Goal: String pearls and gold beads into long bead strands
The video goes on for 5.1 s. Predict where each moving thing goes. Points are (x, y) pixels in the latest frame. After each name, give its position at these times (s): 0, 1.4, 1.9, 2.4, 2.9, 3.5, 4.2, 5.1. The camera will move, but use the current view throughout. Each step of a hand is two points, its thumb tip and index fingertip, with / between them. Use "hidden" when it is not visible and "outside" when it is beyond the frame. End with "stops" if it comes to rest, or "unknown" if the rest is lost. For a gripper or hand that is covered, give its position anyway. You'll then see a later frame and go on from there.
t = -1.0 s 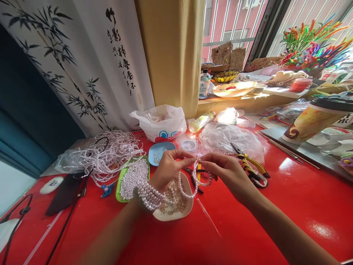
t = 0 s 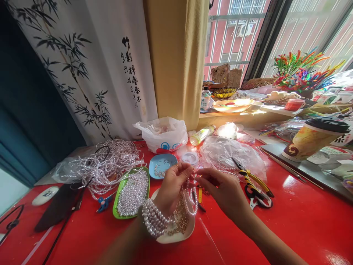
long pearl bead strand: (191, 193) (186, 195) (186, 186) (194, 185) (182, 201) (179, 204) (183, 196) (192, 181)
left hand: (195, 166)/(191, 169) (195, 180)/(189, 176) (193, 184)/(196, 183) (192, 186)/(199, 178) (194, 184)/(192, 192) (192, 189)/(187, 200) (193, 183)/(197, 181) (194, 189)/(198, 189)
right hand: (197, 178)/(196, 177) (196, 182)/(191, 183) (201, 185)/(201, 186) (200, 183)/(203, 185) (202, 194)/(191, 190) (202, 191)/(192, 189) (202, 177)/(202, 197) (198, 185)/(204, 203)

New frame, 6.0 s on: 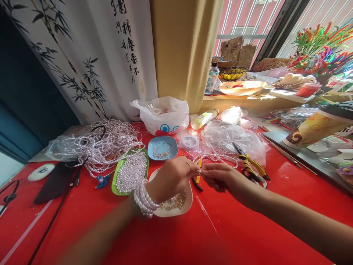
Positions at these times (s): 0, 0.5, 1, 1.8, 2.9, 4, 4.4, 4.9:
long pearl bead strand: (197, 166) (187, 180) (193, 163) (185, 179) (181, 179) (186, 170) stops
yellow and black needle-nose pliers: (246, 160) (246, 160) (246, 160) (246, 160) (246, 160) (246, 160) (246, 160) (261, 154)
left hand: (199, 174)/(202, 175) (199, 169)/(197, 179) (198, 166)/(200, 168) (195, 162)/(195, 169) (195, 162)/(195, 169) (185, 151)/(186, 156) (179, 146)/(180, 151) (181, 148)/(181, 153)
right hand: (202, 170)/(207, 182) (212, 177)/(200, 170) (211, 161)/(207, 179) (229, 166)/(205, 162) (210, 166)/(197, 159) (195, 182)/(200, 168) (218, 166)/(221, 162) (255, 160)/(254, 162)

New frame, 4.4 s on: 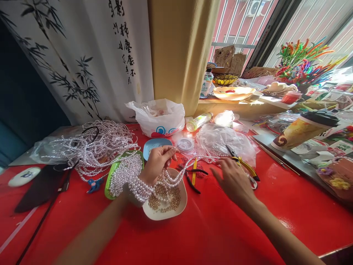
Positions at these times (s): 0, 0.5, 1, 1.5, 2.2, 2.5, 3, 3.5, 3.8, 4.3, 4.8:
long pearl bead strand: (182, 171) (184, 171) (181, 171) (179, 178) (177, 179) (178, 179) (180, 180) (180, 181) (180, 181) (179, 181) (181, 176)
yellow and black needle-nose pliers: (239, 161) (252, 157) (207, 176) (203, 169) (200, 169) (201, 171) (201, 171) (200, 172) (201, 173) (201, 172) (220, 163)
left hand: (176, 149)/(177, 154) (178, 150)/(178, 155) (181, 151)/(182, 155) (193, 163)/(195, 165) (191, 161)/(195, 163) (193, 164)/(193, 166) (190, 162)/(192, 167) (190, 162)/(190, 167) (189, 161)/(191, 167) (191, 163)/(193, 168) (188, 157)/(191, 158)
right hand: (212, 168)/(216, 164) (247, 162)/(246, 164) (205, 185)/(199, 189) (201, 175)/(200, 189) (194, 176)/(197, 181) (196, 177)/(201, 188) (198, 179)/(192, 177) (198, 179)/(199, 189) (198, 177)/(191, 176) (197, 176)/(199, 189) (221, 161)/(222, 163)

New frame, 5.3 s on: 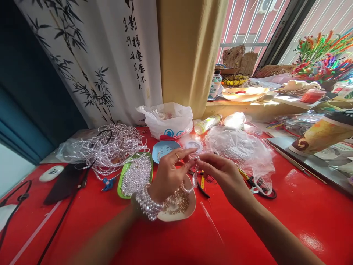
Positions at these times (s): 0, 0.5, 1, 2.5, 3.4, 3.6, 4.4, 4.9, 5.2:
long pearl bead strand: (193, 177) (193, 175) (194, 175) (195, 182) (198, 181) (198, 181) (198, 182) (197, 182) (195, 182)
left hand: (194, 162)/(198, 150) (192, 165)/(201, 153) (193, 162)/(195, 165) (201, 172)/(201, 171) (198, 170)/(201, 167) (199, 171)/(199, 170) (202, 173)/(202, 178) (200, 175)/(201, 178) (201, 177)/(200, 177)
right hand: (198, 162)/(194, 163) (200, 163)/(196, 161) (201, 164)/(196, 159) (202, 164)/(204, 173) (207, 170)/(205, 171) (207, 171)/(203, 172) (208, 179)/(204, 174) (210, 179)/(203, 174) (206, 175)/(205, 178)

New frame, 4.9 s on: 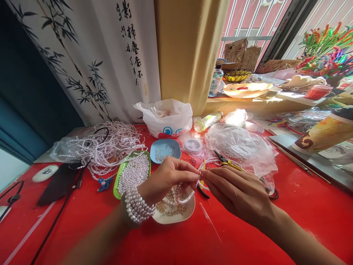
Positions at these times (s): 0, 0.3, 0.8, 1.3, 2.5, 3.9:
long pearl bead strand: (196, 184) (194, 185) (200, 179) (202, 171) (186, 185) (188, 186)
left hand: (200, 177)/(201, 180) (201, 179)/(200, 178) (199, 177)/(199, 177) (197, 177)/(203, 172) (198, 176)/(195, 175) (200, 178)/(198, 178)
right hand: (210, 181)/(202, 176) (206, 177)/(205, 180) (207, 172)/(203, 178) (205, 171)/(212, 182) (204, 174)/(202, 176) (206, 174)/(207, 180)

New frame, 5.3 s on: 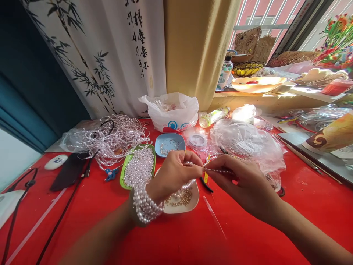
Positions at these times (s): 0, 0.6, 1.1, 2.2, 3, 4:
long pearl bead strand: (201, 168) (202, 175) (219, 125) (235, 126) (333, 216) (232, 205)
left hand: (205, 169)/(201, 169) (206, 161)/(208, 153) (196, 97)/(199, 109) (195, 42)/(203, 51) (248, 212)/(245, 207) (149, 163)/(157, 164)
right hand: (211, 170)/(209, 172) (214, 165)/(213, 167) (222, 150)/(217, 149) (288, 115)/(290, 125) unknown

